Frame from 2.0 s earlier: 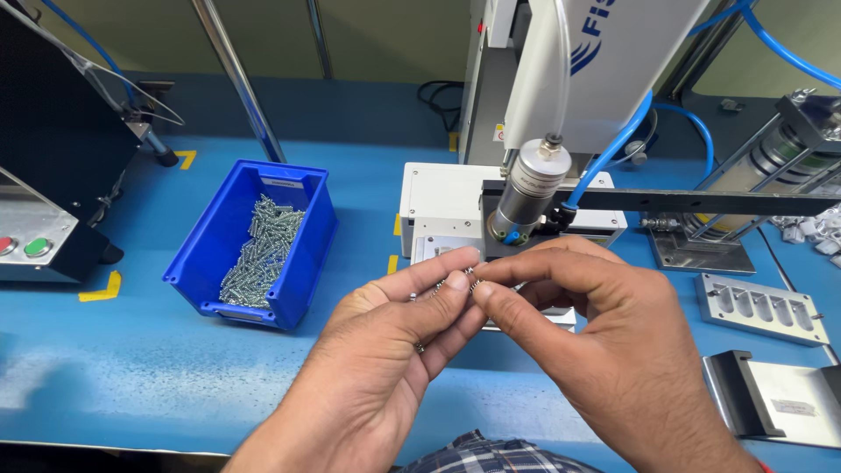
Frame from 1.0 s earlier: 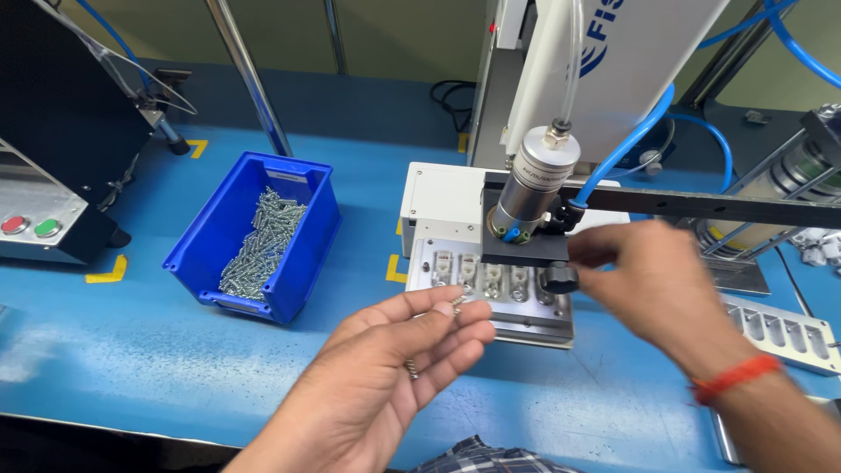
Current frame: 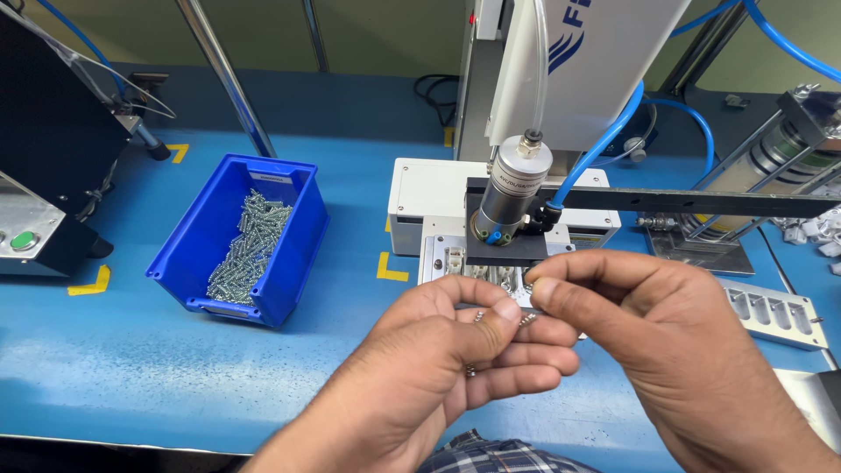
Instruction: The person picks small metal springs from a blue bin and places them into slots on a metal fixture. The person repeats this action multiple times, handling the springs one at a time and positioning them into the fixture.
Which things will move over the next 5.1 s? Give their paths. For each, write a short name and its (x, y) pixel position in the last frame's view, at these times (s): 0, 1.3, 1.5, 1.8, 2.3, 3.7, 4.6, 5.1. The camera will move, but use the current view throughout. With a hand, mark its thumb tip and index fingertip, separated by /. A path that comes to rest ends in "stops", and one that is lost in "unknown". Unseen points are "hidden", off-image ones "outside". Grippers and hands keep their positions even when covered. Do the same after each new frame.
bunch of small metal springs: (484, 336) (482, 334) (478, 334) (463, 338) (433, 351) hidden hidden (288, 375)
left hand: (505, 300)/(518, 313) (485, 300)/(504, 312) (478, 305)/(498, 312) (466, 305)/(488, 310) (437, 318)/(457, 323) (291, 306)/(319, 321) (347, 303)/(356, 375) (298, 336)/(328, 330)
right hand: (557, 292)/(544, 289) (569, 264)/(573, 253) (561, 262)/(568, 254) (570, 266)/(577, 258) (564, 270)/(568, 251) (419, 267)/(428, 257) (358, 330)/(359, 315) (389, 260)/(396, 251)

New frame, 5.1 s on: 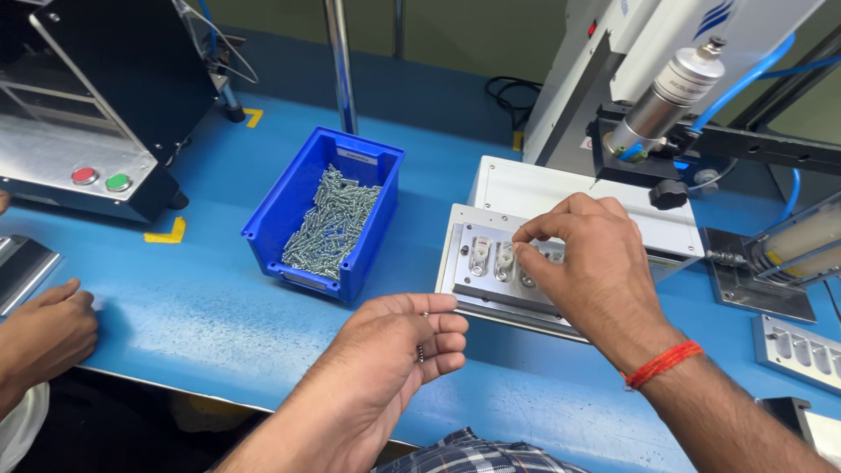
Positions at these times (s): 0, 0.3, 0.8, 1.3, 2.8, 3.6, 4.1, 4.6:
five-slot metal fixture plate: (527, 271) (527, 271) (527, 271) (527, 271) (529, 260) (294, 234) (340, 173) (345, 160)
bunch of small metal springs: (420, 352) (415, 329) (446, 299) (457, 258) hidden hidden hidden hidden
left hand: (440, 315)/(457, 314) (424, 330)/(443, 320) (455, 305)/(457, 257) (457, 262)/(463, 263) (349, 234)/(338, 226) (279, 240)/(294, 249) (327, 181)/(336, 184) (335, 260)/(335, 237)
right hand: (518, 255)/(522, 247) (508, 253)/(511, 244) (462, 304)/(454, 287) (494, 261)/(480, 269) (527, 309)/(521, 218) (399, 346)/(386, 270) (542, 427)/(556, 431) (562, 425)/(570, 451)

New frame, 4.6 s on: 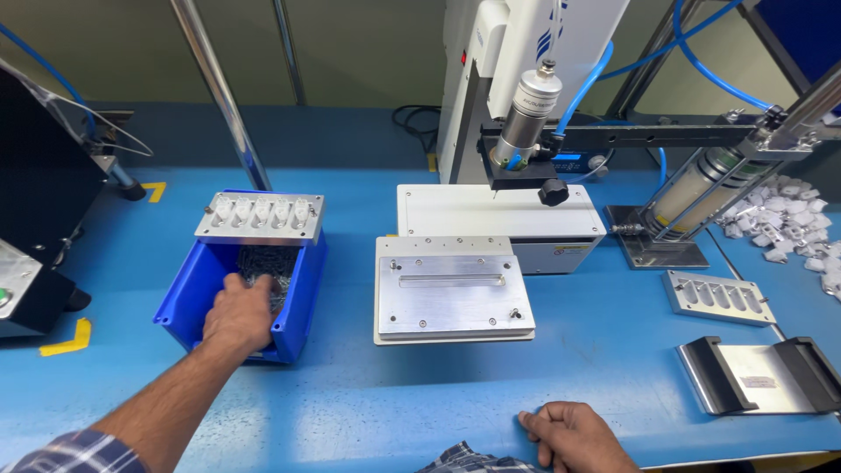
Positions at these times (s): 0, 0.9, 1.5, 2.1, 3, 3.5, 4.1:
bunch of small metal springs: hidden (236, 265) (245, 264) (210, 321) hidden hidden (246, 285)
small cluster of metal springs: hidden (241, 399) (241, 399) (334, 384) (501, 357) (488, 361) (422, 327)
left hand: (273, 314)/(269, 290) (225, 262)/(246, 263) (240, 242)/(246, 249) (187, 292)/(210, 303) (230, 231)/(277, 247) (246, 291)/(257, 295) (237, 280)/(251, 274)
right hand: (525, 417)/(537, 439) (526, 409)/(536, 433) (294, 442)/(256, 401) (394, 404)/(380, 393) (508, 355)/(506, 339) (495, 361)/(492, 339) (434, 335)/(427, 313)

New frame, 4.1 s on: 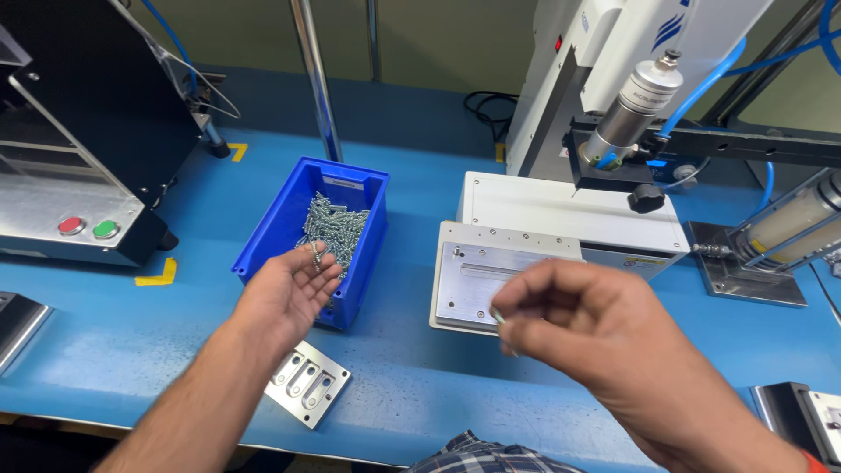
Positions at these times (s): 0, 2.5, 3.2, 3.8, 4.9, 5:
five-slot metal fixture plate: (830, 420) (813, 355) (530, 278) (523, 275) stops
bunch of small metal springs: (317, 256) hidden hidden hidden hidden outside
left hand: (309, 250)/(322, 246) (431, 368)/(443, 379) (503, 363)/(493, 317) (521, 363)/(513, 298) (417, 442)/(424, 430) (403, 448)/(415, 434)
right hand: (510, 333)/(502, 310) (808, 399)/(743, 297) (532, 334)/(520, 243) (519, 332)/(520, 242) (658, 114)/(643, 124) (667, 142)/(660, 153)

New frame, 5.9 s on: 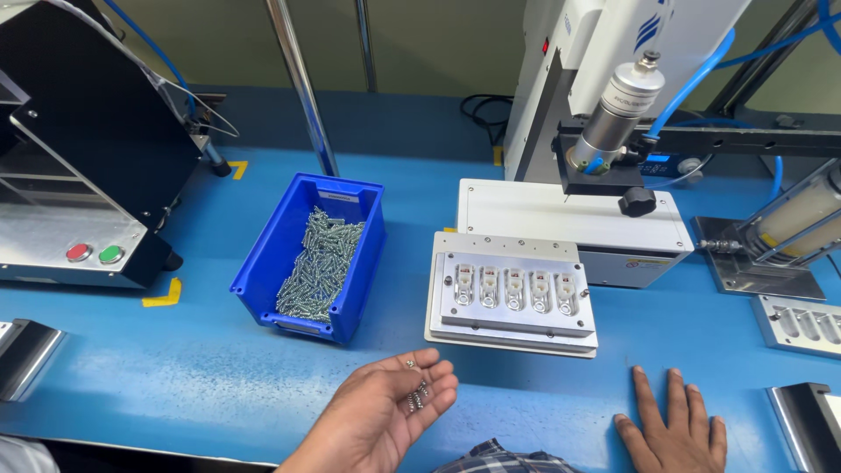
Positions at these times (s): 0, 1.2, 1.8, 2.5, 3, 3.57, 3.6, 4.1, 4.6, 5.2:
bunch of small metal springs: (417, 392) (401, 330) (453, 320) (564, 367) (583, 376) (584, 378) (583, 377) (570, 344) (565, 343) (568, 351)
left hand: (419, 365)/(434, 361) (405, 293)/(434, 299) (477, 308)/(495, 308) (623, 371)/(621, 362) (659, 378)/(642, 361) (663, 374)/(638, 362) (663, 374)/(639, 362) (616, 328)/(598, 327) (604, 330)/(593, 326) (610, 343)/(615, 336)
right hand: (620, 416)/(640, 373) (593, 423)/(628, 386) (583, 401)/(583, 404) (636, 360)/(610, 341) (663, 358)/(644, 350) (650, 360)/(653, 355) (650, 359)/(654, 357) (728, 300)/(711, 274) (679, 283)/(676, 269) (715, 261)/(709, 242)

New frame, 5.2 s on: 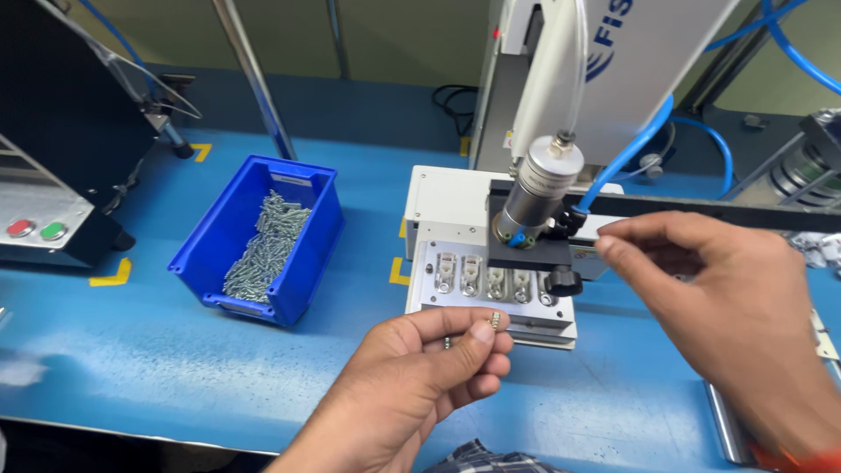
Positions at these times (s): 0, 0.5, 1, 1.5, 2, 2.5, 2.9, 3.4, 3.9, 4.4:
bunch of small metal springs: (453, 339) (493, 347) (454, 329) (448, 325) (488, 349) (460, 374) (441, 372) (441, 338) (431, 335) (419, 316)
left hand: (489, 332)/(506, 326) (538, 340)/(550, 345) (480, 319)/(492, 316) (473, 309)/(486, 315) (542, 338)/(550, 353) (485, 310)/(499, 333) (463, 366)/(467, 331) (454, 343)/(451, 305) (437, 356)/(453, 275) (419, 344)/(431, 336)
right hand: (617, 254)/(618, 234) (589, 354)/(574, 329) (579, 273)/(576, 258) (573, 274)/(570, 258) (573, 351)/(561, 327) (629, 272)/(633, 251) (581, 283)/(579, 267) (630, 260)/(637, 241) (449, 347)/(454, 333) (438, 320)/(440, 327)

